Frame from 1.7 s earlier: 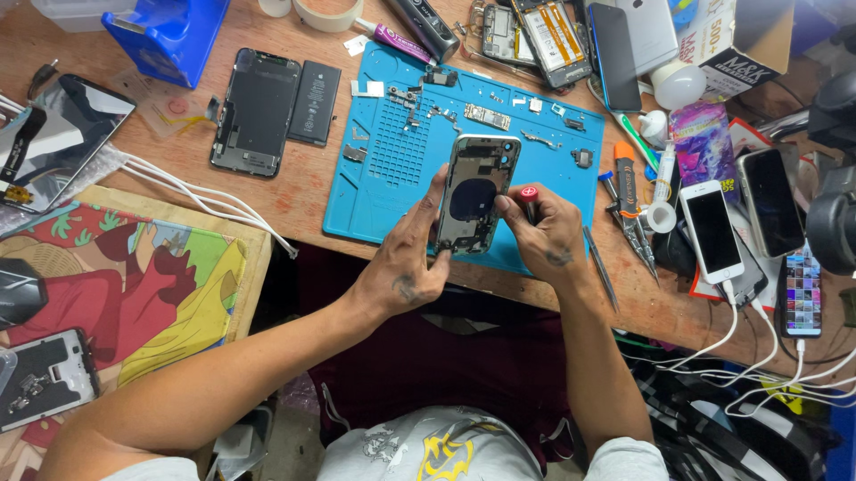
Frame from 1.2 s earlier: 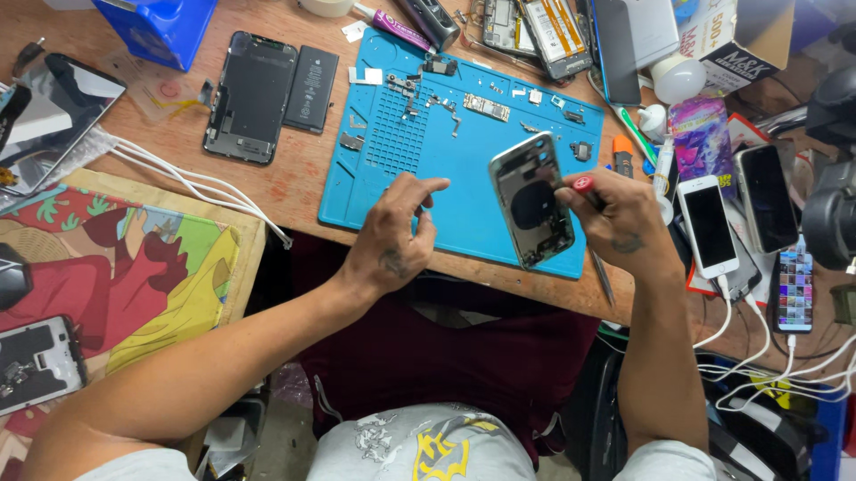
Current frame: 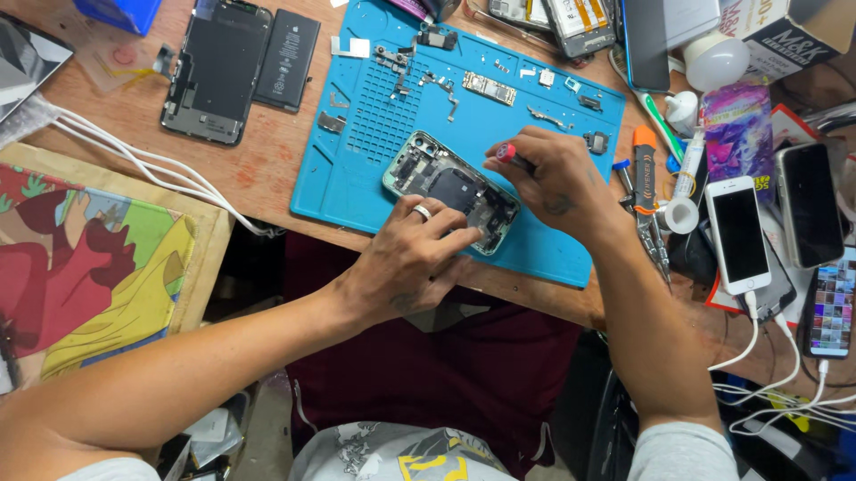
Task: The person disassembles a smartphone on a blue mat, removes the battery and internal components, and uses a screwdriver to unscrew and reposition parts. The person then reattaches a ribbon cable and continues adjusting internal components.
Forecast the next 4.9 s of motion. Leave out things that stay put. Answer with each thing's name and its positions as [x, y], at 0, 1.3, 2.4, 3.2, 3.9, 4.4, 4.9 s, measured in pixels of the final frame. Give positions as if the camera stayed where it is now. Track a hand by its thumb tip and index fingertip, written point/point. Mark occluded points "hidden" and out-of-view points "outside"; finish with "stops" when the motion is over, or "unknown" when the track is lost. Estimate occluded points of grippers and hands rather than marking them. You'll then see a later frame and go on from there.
red-capped screwdriver: [516, 160] [565, 182] [582, 200] [586, 225] [596, 220] stops
right hand: [486, 162]/[488, 156] [543, 193]/[550, 187] [552, 214]/[580, 184] [563, 231]/[586, 208] [609, 223]/[620, 205] [618, 204]/[629, 177] [626, 199]/[635, 185]

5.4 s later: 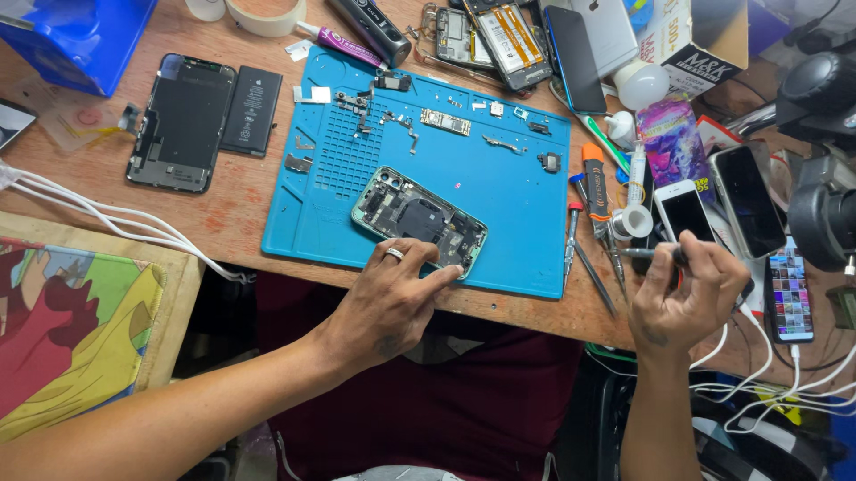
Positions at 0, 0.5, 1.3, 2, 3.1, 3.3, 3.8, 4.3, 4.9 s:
black-capped grey screwdriver: [649, 253] [707, 201] [590, 155] [542, 165] [485, 186] [483, 188] [484, 193] [484, 198] [482, 206]
left hand: [434, 295]/[458, 269] [430, 294]/[457, 266] [434, 296]/[459, 269] [440, 274]/[435, 231] [424, 238]/[418, 225] [421, 235]/[416, 226] [423, 235]/[414, 233] stops
right hand: [662, 245]/[685, 236] [666, 205]/[761, 188] [573, 160]/[630, 117] [528, 180]/[599, 113] [473, 198]/[522, 133] [473, 199]/[521, 135] [473, 206]/[527, 142] [471, 213]/[529, 153] [464, 220]/[517, 165]

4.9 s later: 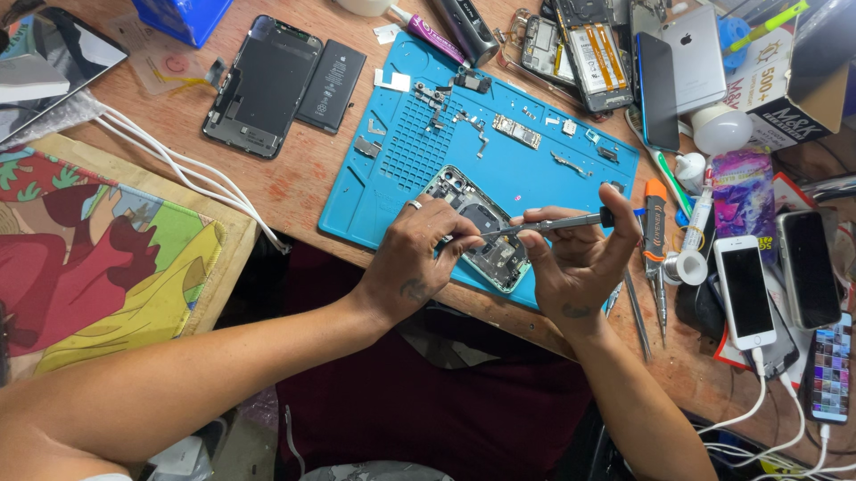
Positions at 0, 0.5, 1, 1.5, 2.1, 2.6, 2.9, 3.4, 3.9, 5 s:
black-capped grey screwdriver: [551, 224] [552, 231] [551, 230] [602, 226] [587, 281] [580, 277] [575, 274] [570, 274] [568, 272] [572, 266]
left hand: [481, 243]/[472, 244] [483, 245]/[472, 244] [489, 252]/[475, 244] [475, 239]/[481, 226] [481, 287]/[499, 273] [483, 287]/[496, 276] [481, 288]/[496, 275] [489, 292]/[503, 271] [477, 294]/[506, 276] [476, 289]/[502, 274]
right hand: [528, 234]/[599, 190] [523, 239]/[599, 201] [524, 240]/[599, 197] [572, 233]/[669, 206] [558, 281]/[643, 259] [548, 278]/[624, 249] [545, 277]/[616, 244] [541, 277]/[607, 245] [539, 276]/[601, 244] [553, 272]/[607, 233]

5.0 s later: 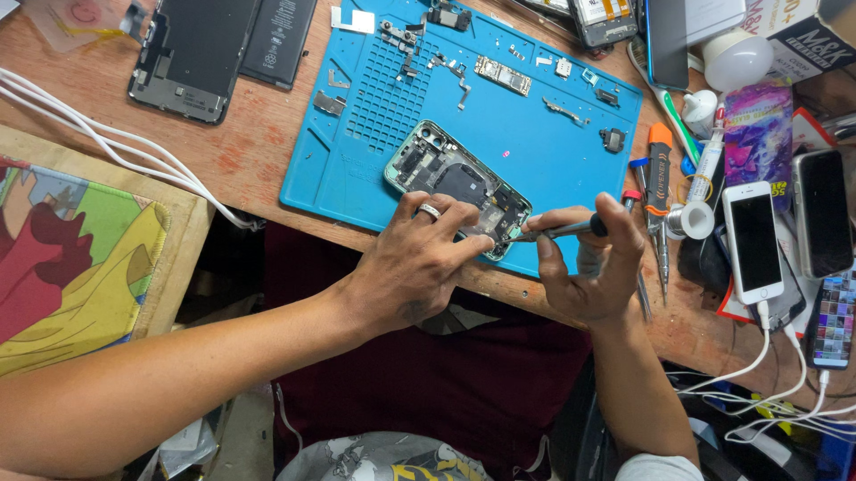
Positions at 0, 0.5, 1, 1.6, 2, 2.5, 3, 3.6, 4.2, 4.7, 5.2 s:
black-capped grey screwdriver: [562, 231] [676, 206] [688, 237] [689, 232] [588, 188] [554, 190] [564, 214] [565, 218] [592, 221] [582, 240] [590, 236]
left hand: [457, 257]/[486, 239] [467, 264]/[488, 241] [466, 266]/[490, 240] [465, 255]/[491, 228] [488, 253]/[489, 215] [478, 241]/[472, 233] [475, 236]/[463, 234] [477, 239]/[467, 233] [478, 251]/[476, 231] [481, 271]/[491, 241] [483, 272]/[493, 254]
right hand: [541, 237]/[603, 195] [659, 211]/[773, 176] [674, 236]/[771, 213] [679, 234]/[782, 206] [590, 195]/[654, 133] [553, 195]/[609, 133] [546, 221]/[638, 180] [541, 228]/[639, 190] [571, 228]/[678, 198] [556, 243]/[649, 209] [563, 238]/[659, 203]

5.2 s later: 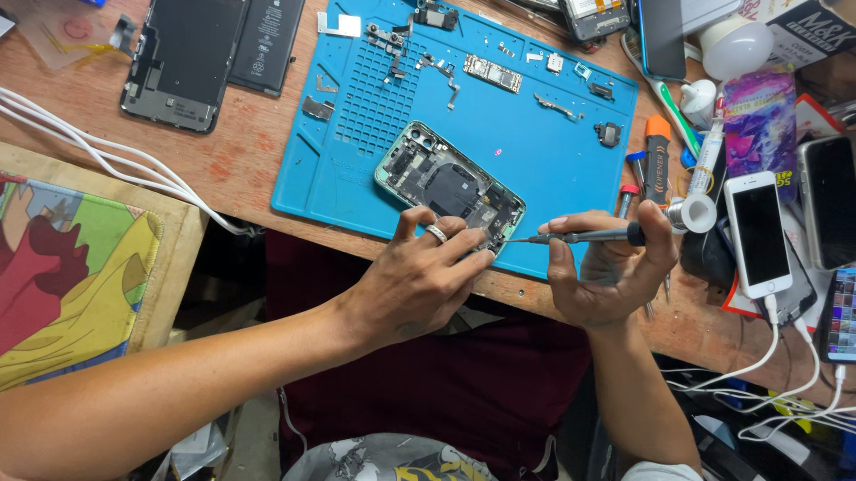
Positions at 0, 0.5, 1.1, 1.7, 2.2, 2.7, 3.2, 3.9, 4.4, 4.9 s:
black-capped grey screwdriver: [582, 237] [592, 232] [592, 235] [589, 237] [594, 234] [608, 238] [643, 211] [624, 242] [602, 267] [565, 248]
left hand: [477, 274]/[487, 256] [469, 281]/[503, 252] [465, 278]/[493, 246] [454, 277]/[492, 251] [458, 265]/[492, 250] [472, 265]/[496, 233] [481, 270]/[494, 233] [478, 268]/[490, 238] [475, 266]/[484, 245] [482, 267]/[482, 248]
right hand: [557, 239]/[648, 202] [565, 239]/[660, 202] [564, 241]/[660, 204] [566, 242]/[662, 206] [575, 237]/[675, 205] [577, 240]/[681, 207] [619, 206]/[699, 178] [626, 233]/[663, 232] [594, 258]/[616, 254] [544, 276]/[552, 254]

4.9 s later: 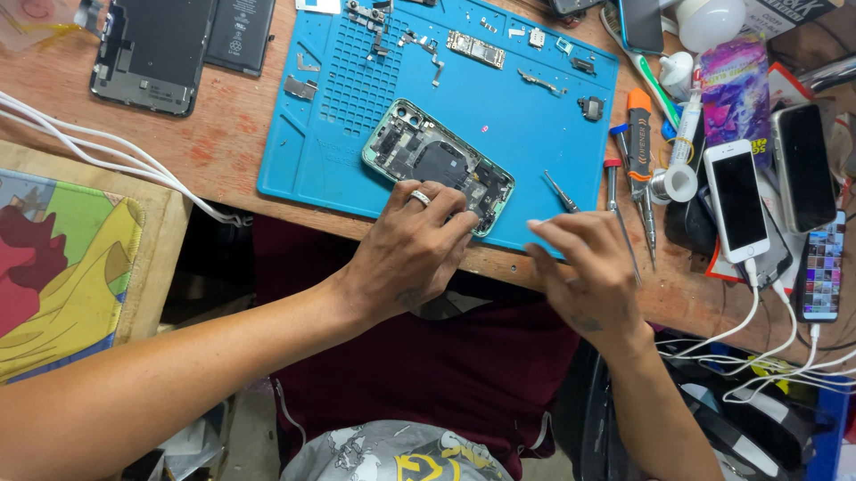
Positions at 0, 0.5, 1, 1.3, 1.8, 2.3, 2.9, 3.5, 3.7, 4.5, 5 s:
right hand: [529, 245]/[536, 222] [490, 240]/[486, 214] [497, 237]/[491, 221] [501, 242]/[486, 222] [509, 245]/[490, 230] [502, 247]/[487, 228] [518, 235]/[488, 226] [511, 234]/[492, 222] [507, 232]/[487, 216] [510, 233]/[486, 216] [512, 230]/[499, 211]

